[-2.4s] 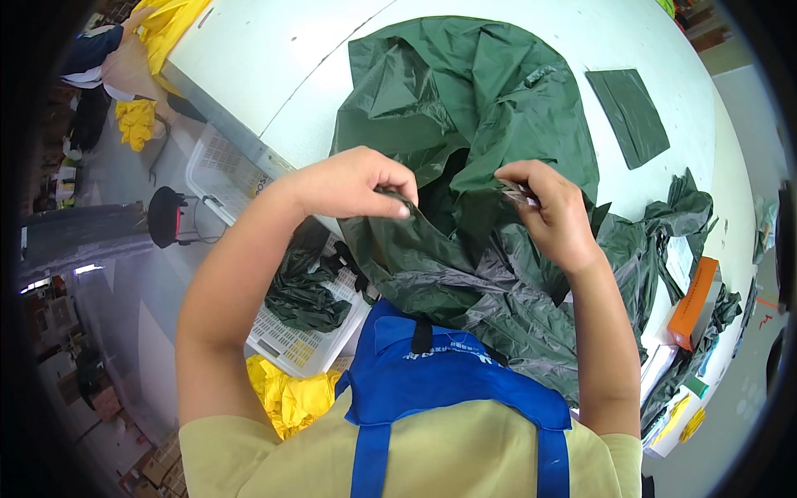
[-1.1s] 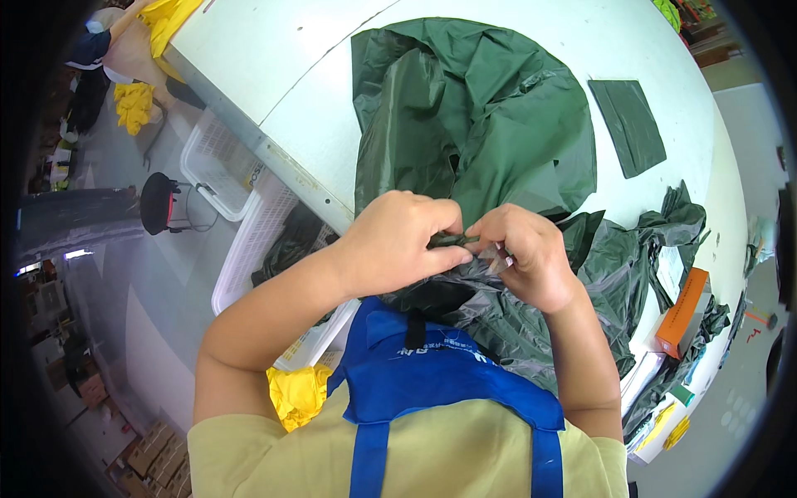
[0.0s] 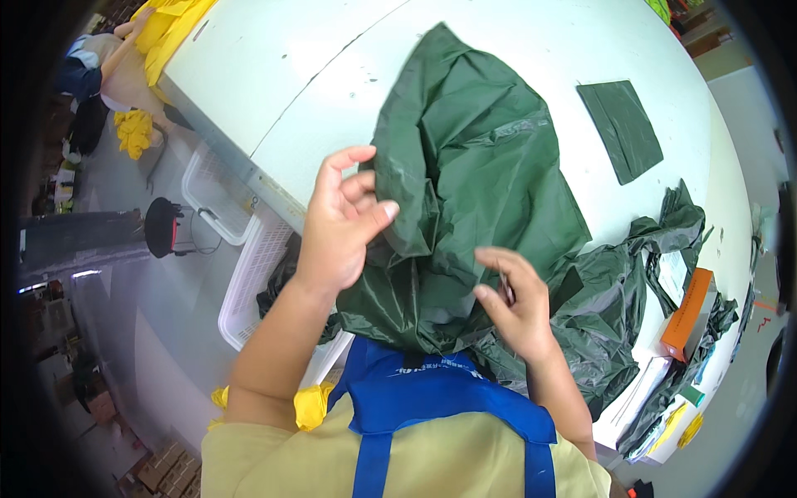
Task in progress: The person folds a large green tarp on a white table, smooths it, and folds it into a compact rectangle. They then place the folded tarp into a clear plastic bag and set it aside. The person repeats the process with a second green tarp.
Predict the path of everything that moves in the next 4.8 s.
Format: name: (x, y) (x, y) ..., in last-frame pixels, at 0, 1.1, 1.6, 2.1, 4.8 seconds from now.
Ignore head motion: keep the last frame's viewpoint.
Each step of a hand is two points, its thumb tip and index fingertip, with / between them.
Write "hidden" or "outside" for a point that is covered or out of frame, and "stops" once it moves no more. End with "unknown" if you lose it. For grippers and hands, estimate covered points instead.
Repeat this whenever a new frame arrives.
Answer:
large green tarp-like raincoat: (479, 212) (423, 219) (440, 185) (434, 211) (650, 161)
small thread snips: (506, 289) (549, 108) (591, 100) hidden hidden
left hand: (391, 205)/(368, 148) (212, 269)/(213, 273) (210, 261)/(208, 263) (221, 230)/(221, 208) unknown
right hand: (478, 293)/(481, 263) (530, 109)/(545, 102) (578, 107)/(587, 120) (637, 251)/(643, 238) unknown

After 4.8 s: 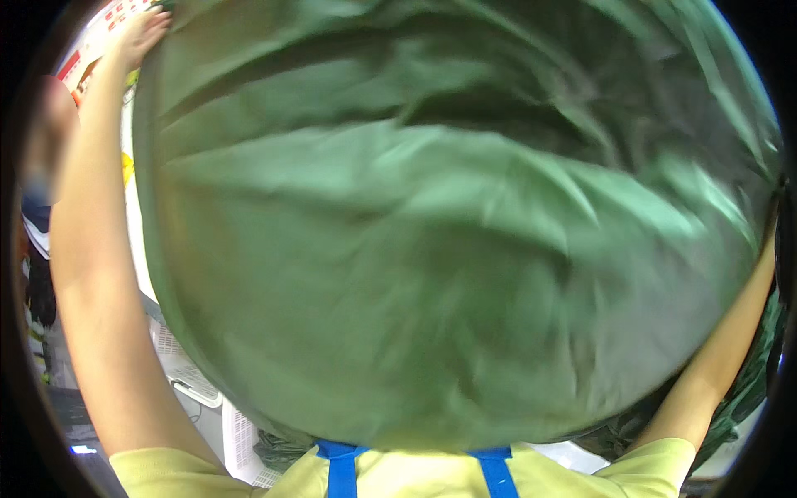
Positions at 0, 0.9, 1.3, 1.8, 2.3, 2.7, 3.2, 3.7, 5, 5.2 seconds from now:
large green tarp-like raincoat: (448, 212) (405, 229) (412, 240) (382, 272) (417, 283) (472, 295) (500, 291) (499, 294) (500, 325) (503, 319)
left hand: (176, 2)/(183, 8) (259, 289)/(260, 289) (221, 234)/(228, 229) (168, 297)/(169, 297) (299, 308)/(297, 281) (438, 385)/(458, 363) (463, 372)/(470, 349) (466, 371)/(473, 348) (504, 427)/(516, 409) (494, 394)/(496, 380)
right hand: (764, 164)/(763, 161) (597, 361)/(587, 365) (614, 364)/(612, 364) (617, 397)/(612, 399) (589, 409)/(588, 413) (612, 369)/(617, 364) (591, 258)/(600, 252) (602, 282)/(619, 276) (588, 383)/(558, 377) (484, 425)/(472, 393)

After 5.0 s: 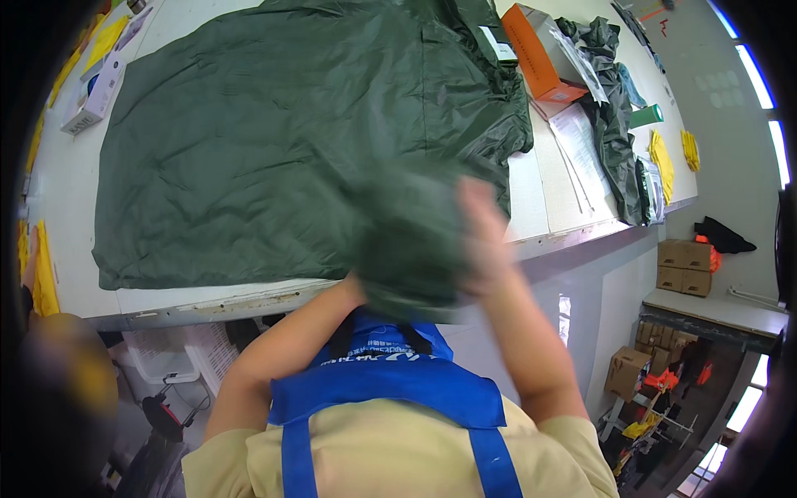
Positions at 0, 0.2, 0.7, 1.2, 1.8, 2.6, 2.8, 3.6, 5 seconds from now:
large green tarp-like raincoat: (324, 149) (316, 139) (316, 144) (272, 163) (182, 194) (191, 207) (235, 184) (246, 182) (245, 183)
left hand: (407, 283)/(418, 255) (375, 243)/(378, 225) (359, 258)/(360, 250) (212, 261)/(197, 270) (228, 306)/(225, 302) (218, 256)/(218, 232) (178, 258)/(180, 243) (169, 240)/(167, 239) (167, 308)/(154, 304)
right hand: (475, 189)/(432, 193) (294, 289)/(261, 246) (497, 135)/(500, 141) (349, 265)/(331, 239) (249, 207)/(248, 199) (244, 268)/(239, 244) (332, 226)/(341, 186) (378, 200)/(391, 169) (436, 275)/(416, 264)

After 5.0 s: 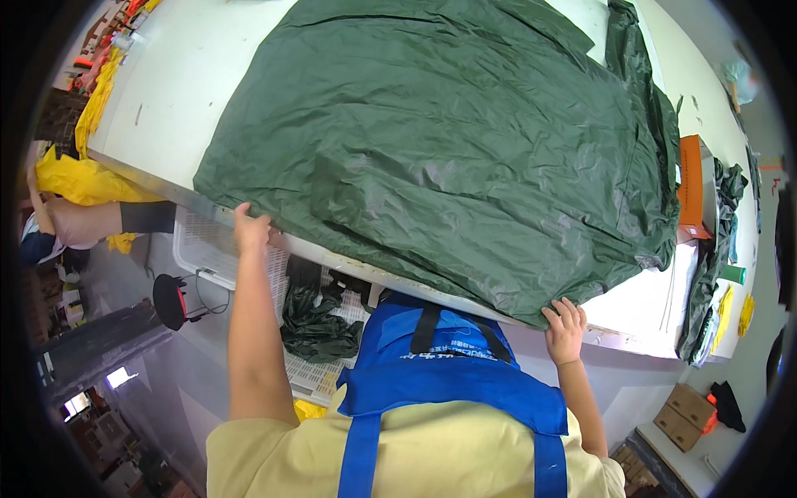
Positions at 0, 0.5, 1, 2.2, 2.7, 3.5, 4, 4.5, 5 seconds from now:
large green tarp-like raincoat: (442, 156) (431, 168) (449, 158) (520, 181) (443, 169) (491, 163) (494, 170) (541, 154) (496, 183)
left hand: (268, 218)/(250, 205) (270, 253)/(247, 250) (242, 113)/(246, 126) (420, 170)/(431, 135) (444, 215)/(449, 180) (363, 82)/(367, 57) (601, 166)/(610, 139) (601, 170)/(608, 150) (474, 145)/(480, 122)
right hand: (554, 327)/(546, 311) (555, 348)/(549, 337) (645, 231)/(648, 226) (635, 323)/(634, 313) (544, 242)/(550, 214) (561, 239)/(562, 212) (638, 96)/(649, 107) (618, 79)/(610, 61) (650, 241)/(651, 223)

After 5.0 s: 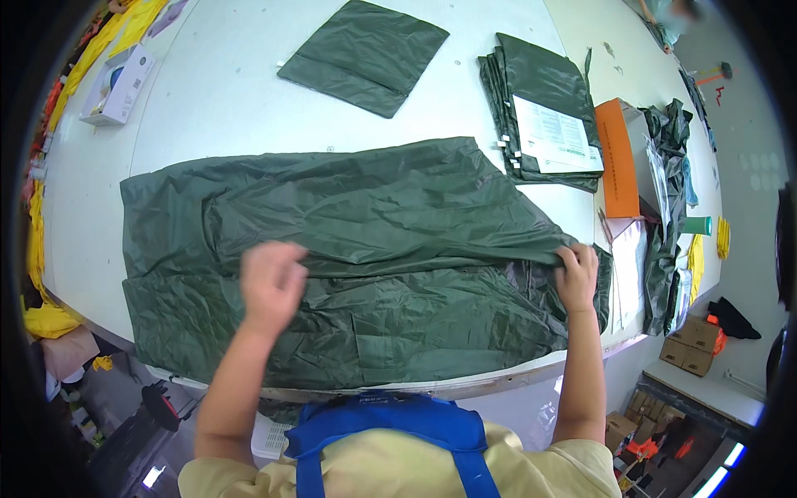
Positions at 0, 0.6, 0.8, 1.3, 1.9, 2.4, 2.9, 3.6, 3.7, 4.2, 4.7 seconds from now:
large green tarp-like raincoat: (361, 268) (281, 287) (277, 287) (281, 324) (275, 318) (267, 321) (254, 318) (308, 275) (305, 271) (298, 264) (307, 265)
left hand: (301, 273)/(296, 248) (324, 329)/(316, 313) (321, 348)/(301, 334) (297, 271)/(298, 248) (325, 373)/(303, 353) (328, 403)/(333, 414) (322, 401)/(323, 415) (215, 246)/(220, 246) (199, 235)/(206, 245) (223, 154)/(222, 163) (225, 176)/(227, 166)
right hand: (564, 268)/(560, 250) (366, 296)/(383, 215) (366, 275)/(380, 210) (368, 316)/(361, 255) (371, 286)/(374, 247) (407, 261)/(409, 229) (407, 278)/(426, 240) (440, 157)/(454, 126) (432, 155)/(438, 126) (440, 161)/(444, 132) (466, 156)/(450, 135)

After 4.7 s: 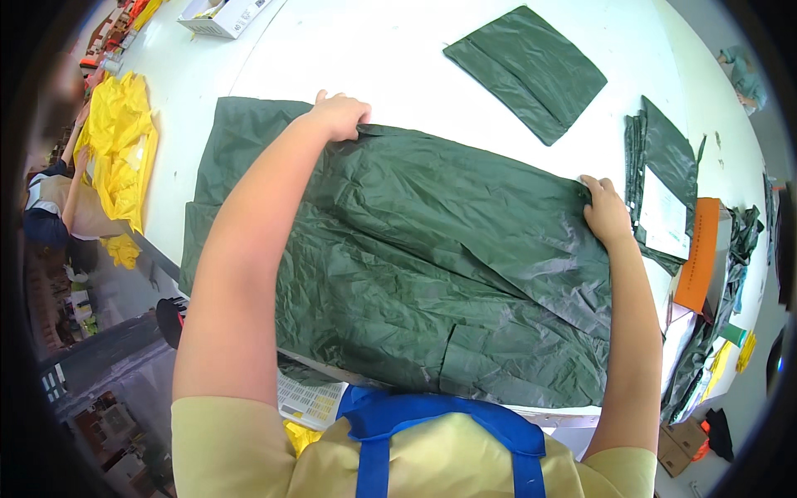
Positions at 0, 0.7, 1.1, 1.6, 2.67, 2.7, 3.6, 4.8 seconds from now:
large green tarp-like raincoat: (417, 255) (405, 328) (460, 342) (471, 330) (342, 293) (339, 292) (356, 289) (378, 304)
left hand: (352, 132)/(358, 123) (306, 366)/(302, 355) (365, 346)/(361, 314) (371, 342)/(367, 310) (224, 195)/(204, 185) (210, 185)/(190, 181) (395, 367)/(403, 331) (239, 284)/(239, 291)
right hand: (594, 207)/(586, 181) (535, 403)/(533, 402) (634, 352)/(645, 330) (655, 330)/(656, 321) (462, 360)/(469, 330) (462, 361)/(469, 331) (455, 373)/(462, 340) (414, 349)/(446, 322)

